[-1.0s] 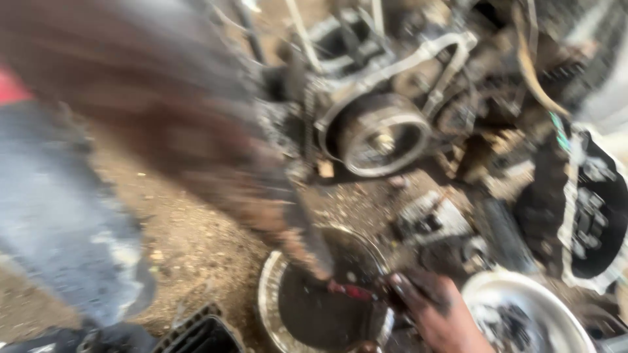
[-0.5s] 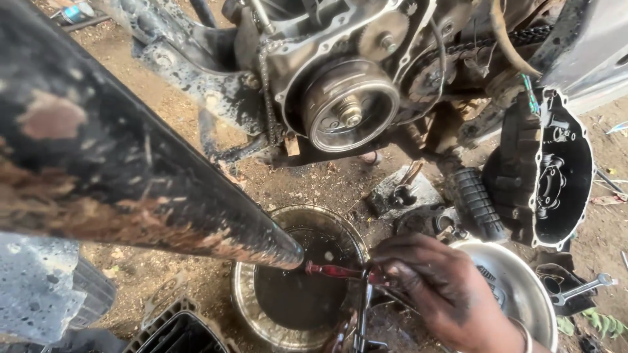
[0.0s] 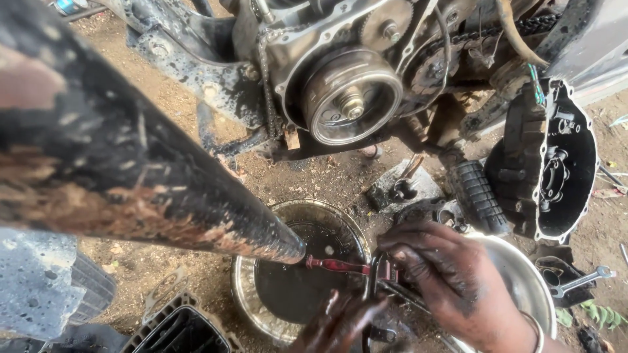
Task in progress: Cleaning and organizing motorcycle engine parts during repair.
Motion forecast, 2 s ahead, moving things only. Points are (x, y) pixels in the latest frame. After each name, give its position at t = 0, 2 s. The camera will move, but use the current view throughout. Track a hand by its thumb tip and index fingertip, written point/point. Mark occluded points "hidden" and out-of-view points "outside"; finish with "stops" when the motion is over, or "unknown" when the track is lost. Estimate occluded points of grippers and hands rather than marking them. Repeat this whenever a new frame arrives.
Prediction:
left hand: (380, 335)/(375, 304) (380, 346)/(372, 335)
right hand: (422, 271)/(389, 243) (419, 266)/(406, 263)

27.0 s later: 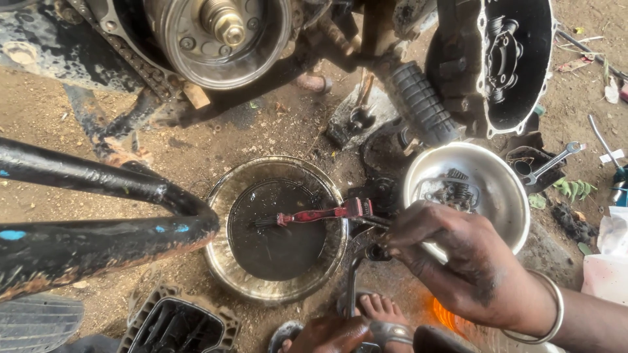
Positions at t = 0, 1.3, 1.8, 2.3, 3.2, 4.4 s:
metal C-shaped valve spring compressor: hidden hidden (355, 279) (348, 265) (334, 266) (287, 314)
right hand: (400, 256)/(399, 250) (394, 239)/(378, 227) (394, 240)/(381, 237) (419, 224)/(382, 214) (514, 175)/(500, 171) (313, 277)/(293, 257)

